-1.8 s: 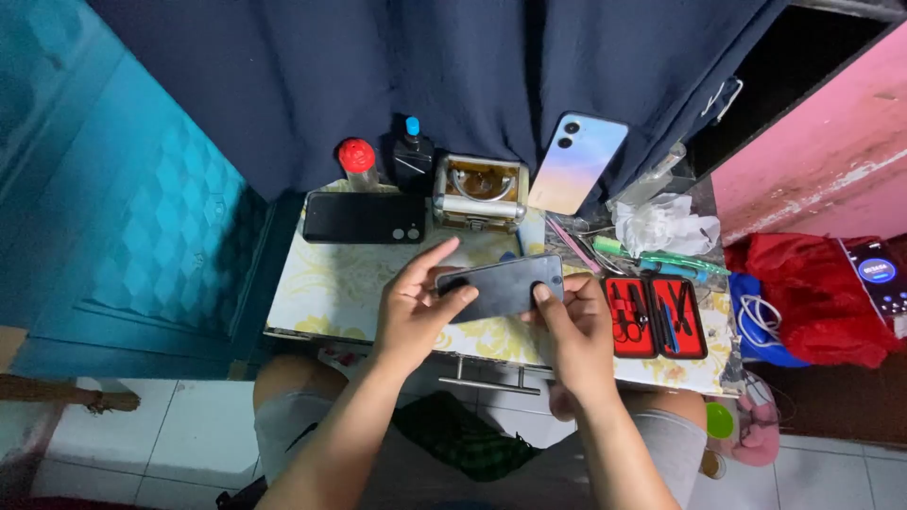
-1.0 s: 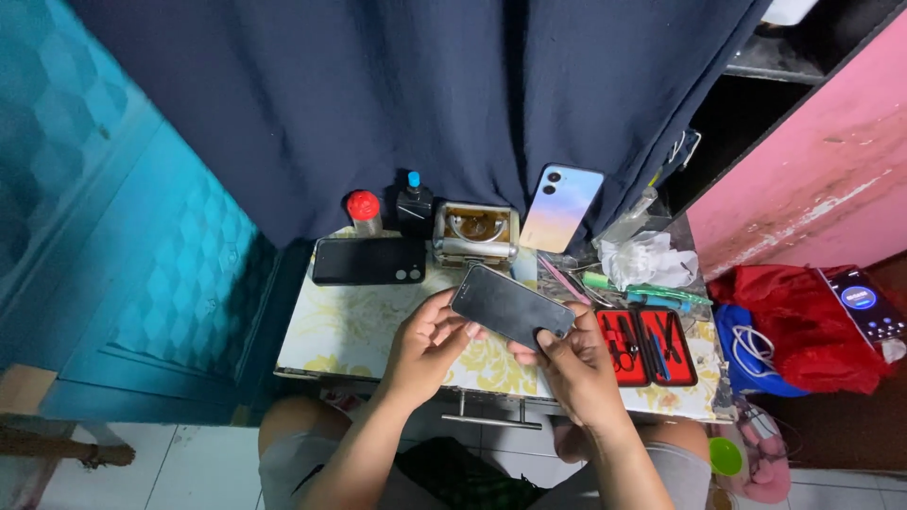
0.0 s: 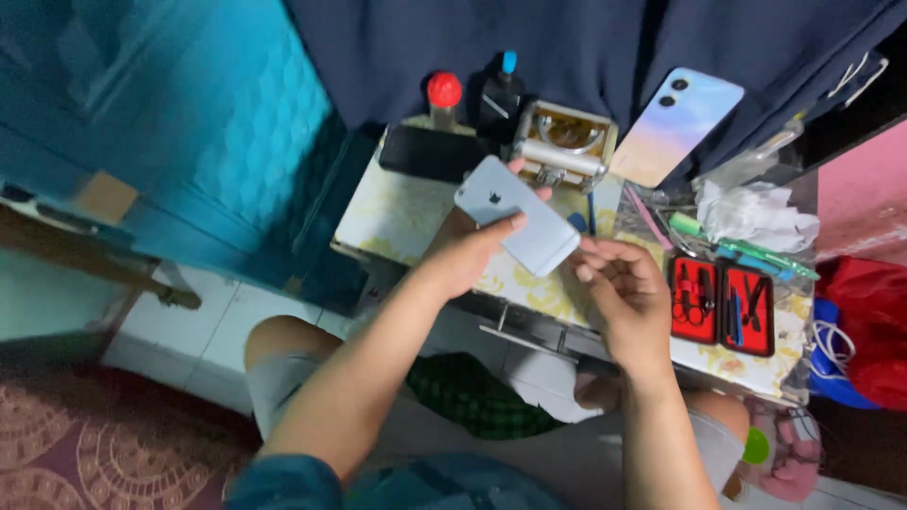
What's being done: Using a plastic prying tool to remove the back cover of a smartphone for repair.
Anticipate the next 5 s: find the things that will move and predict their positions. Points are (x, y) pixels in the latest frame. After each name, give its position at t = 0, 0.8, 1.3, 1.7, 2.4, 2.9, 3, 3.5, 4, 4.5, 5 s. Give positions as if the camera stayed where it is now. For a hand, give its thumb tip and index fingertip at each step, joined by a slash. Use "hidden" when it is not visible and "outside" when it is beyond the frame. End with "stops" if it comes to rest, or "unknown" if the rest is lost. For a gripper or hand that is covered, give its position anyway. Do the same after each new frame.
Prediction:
silver iPhone: (517, 217) (527, 213) (538, 190) (548, 169) (563, 194) (557, 196) (560, 190) (549, 198) (536, 202) (511, 198) (526, 203)
right hand: (579, 269)/(595, 245) (577, 266)/(591, 241) (593, 228)/(596, 213) (611, 188)/(591, 195) (618, 242)/(617, 223) (583, 255)/(622, 194) (586, 251)/(628, 191) (595, 253)/(613, 228) (726, 227)/(730, 239) (746, 204)/(767, 184) (682, 219)/(686, 217)

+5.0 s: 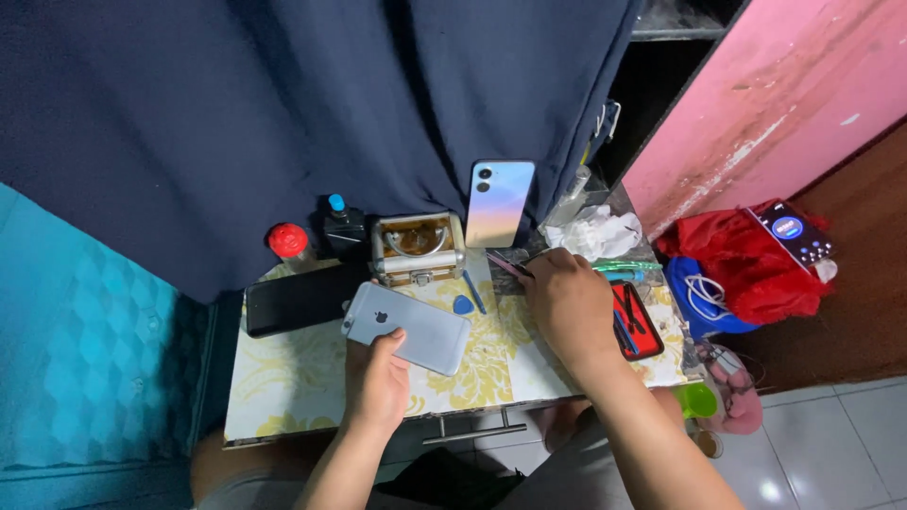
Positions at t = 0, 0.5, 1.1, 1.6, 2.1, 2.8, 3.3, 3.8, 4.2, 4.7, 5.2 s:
silver iPhone: (407, 329) (408, 328) (413, 329) (431, 313) (412, 350) (400, 344) (433, 368) (440, 373) (453, 387) stops
small black screwdriver: (524, 271) (513, 306) (519, 313) (524, 341) (502, 341) (501, 335) (545, 343) (548, 361) (548, 375) (542, 376) (539, 374)
left hand: (397, 334)/(377, 296) (397, 332)/(374, 289) (368, 321)/(378, 282) (405, 341)/(398, 316) (422, 352)/(413, 314) (388, 342)/(413, 299) (445, 377)/(460, 333) (454, 416)/(455, 327) (495, 423)/(451, 340) (496, 413)/(453, 339) (496, 415)/(454, 340)
right hand: (539, 285)/(542, 282) (521, 315)/(516, 317) (533, 331)/(529, 321) (527, 348)/(525, 333) (506, 341)/(512, 312) (501, 353)/(509, 305) (530, 355)/(561, 312) (531, 372)/(572, 339) (528, 383)/(573, 359) (521, 384)/(571, 364) (518, 381)/(566, 365)

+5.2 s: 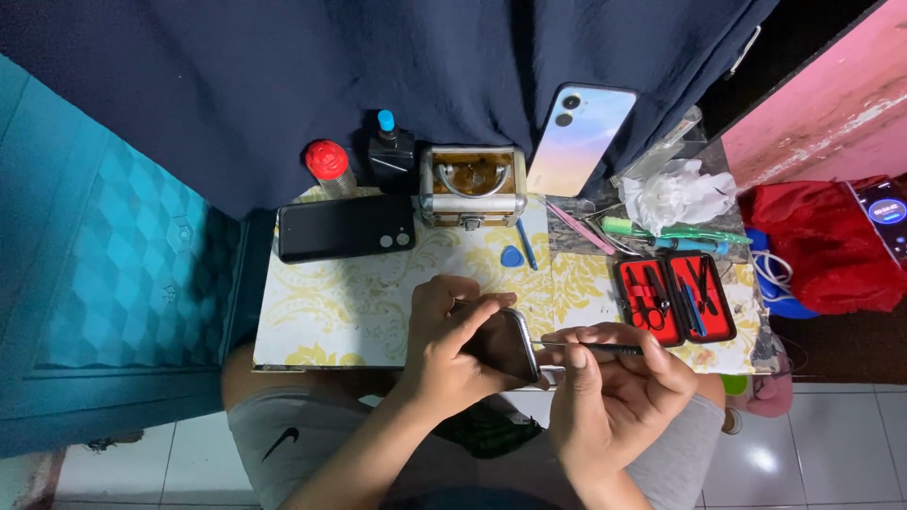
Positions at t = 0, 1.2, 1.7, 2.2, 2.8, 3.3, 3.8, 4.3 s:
silver iPhone: (505, 346) (498, 311) (480, 295) (479, 289) stops
small black screwdriver: (598, 346) (570, 267) (536, 215) (537, 212) (539, 208) (550, 211) stops
left hand: (546, 384)/(510, 296) (540, 355)/(510, 254) (513, 331)/(492, 252) (506, 321)/(496, 248) (508, 315)/(494, 242) stops
right hand: (580, 353)/(647, 346) (571, 274)/(598, 249) (541, 223)/(548, 196) (537, 223)/(547, 192) (548, 215)/(552, 182) (547, 222)/(563, 188) (557, 213)/(556, 185) (546, 224)/(563, 182)

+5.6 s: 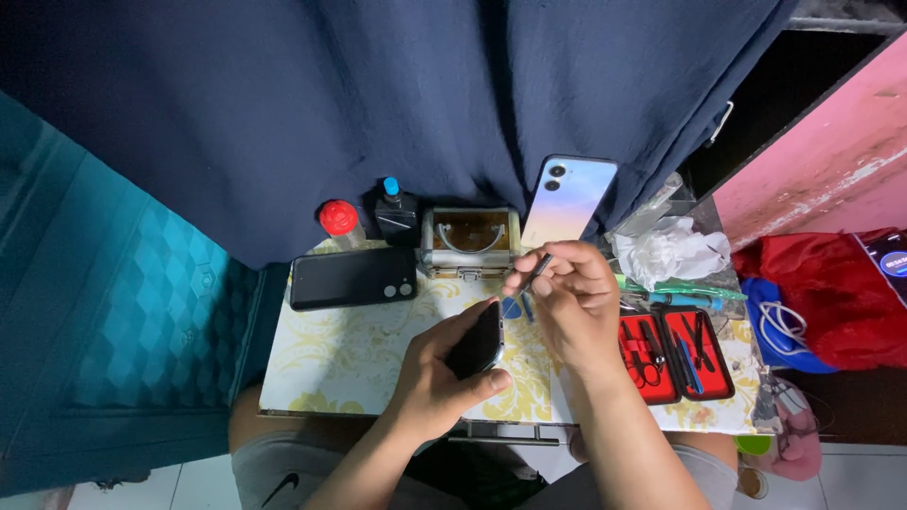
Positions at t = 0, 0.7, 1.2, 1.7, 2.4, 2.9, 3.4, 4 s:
left hand: (503, 375)/(493, 301) (503, 377)/(490, 303) (502, 374)/(491, 301) (502, 374)/(490, 301) (500, 375)/(491, 302) (499, 376)/(490, 302) (481, 357)/(497, 311) (480, 355)/(496, 321)
right hand: (538, 282)/(546, 254) (537, 290)/(548, 256) (540, 283)/(545, 252) (535, 283)/(546, 251) (531, 285)/(545, 246) (545, 277)/(559, 236) (514, 332)/(507, 306) (512, 324)/(506, 319)

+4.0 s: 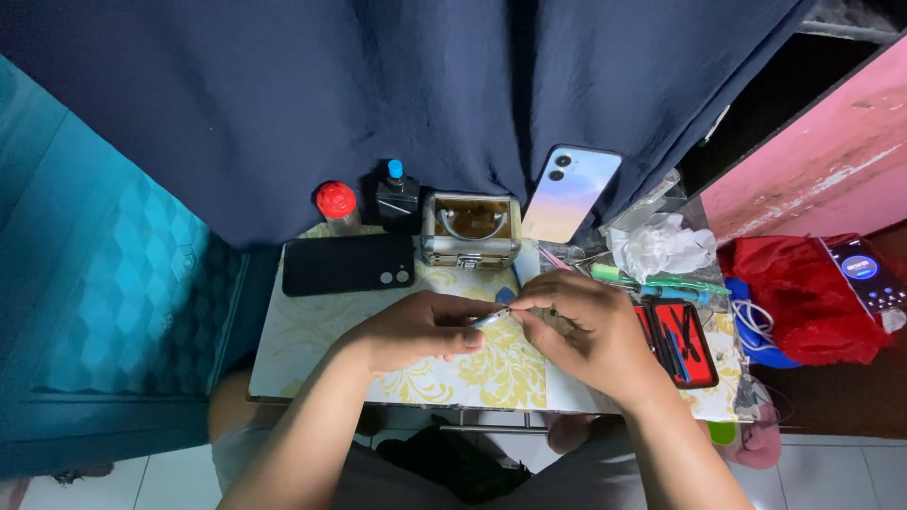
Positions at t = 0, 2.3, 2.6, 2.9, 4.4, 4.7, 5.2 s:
silver iPhone: (485, 320) (394, 378) (388, 390) (386, 391) (401, 377) (403, 338) (438, 332)
left hand: (484, 342)/(496, 310) (411, 418)/(390, 354) (395, 431)/(375, 388) (392, 428)/(370, 387) (417, 415)/(405, 343) (389, 313)/(440, 285) (392, 292)/(472, 292)
right hand: (520, 311)/(514, 305) (559, 372)/(556, 418) (357, 276)/(363, 287) (357, 275)/(357, 279) (588, 441)/(542, 419) (514, 326)/(493, 313) (527, 318)/(545, 314)

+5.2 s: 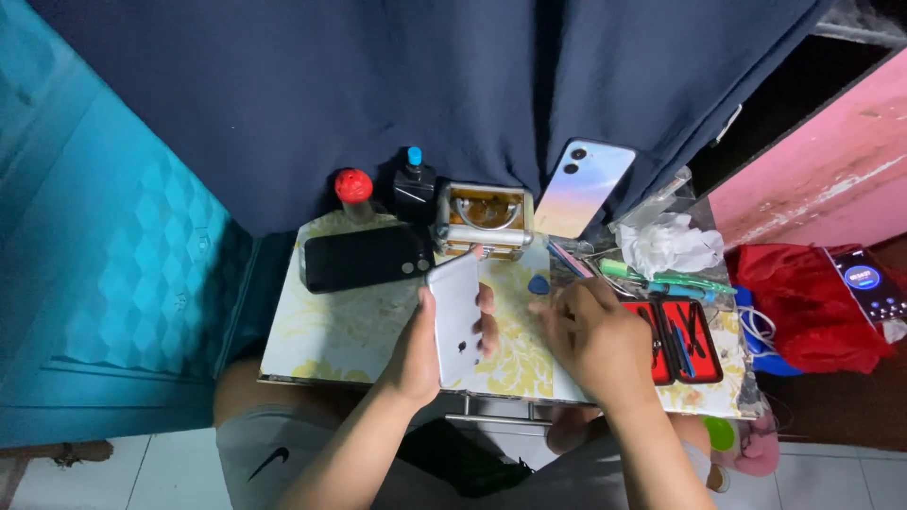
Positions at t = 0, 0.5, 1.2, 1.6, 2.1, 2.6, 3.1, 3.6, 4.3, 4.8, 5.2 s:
silver iPhone: (456, 319) (467, 310) (499, 336) (496, 335) (498, 339) (493, 340) (492, 340) (489, 336) (489, 339) (491, 343) (494, 349)
small black screwdriver: (564, 306) (563, 295) (562, 276) (561, 277) (552, 266) (552, 260) (543, 258) (537, 252) (541, 246) (529, 245) (528, 245)
left hand: (413, 277)/(489, 282) (466, 313)/(495, 273) (495, 353)/(534, 311) (497, 351)/(534, 308) (496, 337)/(537, 316) (497, 334)/(532, 330) (494, 328)/(539, 306) (488, 314)/(531, 298) (496, 306)/(531, 312) (498, 307)/(529, 321) (500, 306)/(525, 323)
right hand: (539, 313)/(557, 310) (583, 299)/(569, 287) (551, 296)/(587, 251) (551, 296)/(587, 253) (554, 273)/(570, 236) (552, 269)/(567, 231) (546, 263)/(552, 235) (544, 254)/(546, 218) (552, 243)/(547, 212) (537, 244)/(538, 211) (529, 248)/(538, 212)

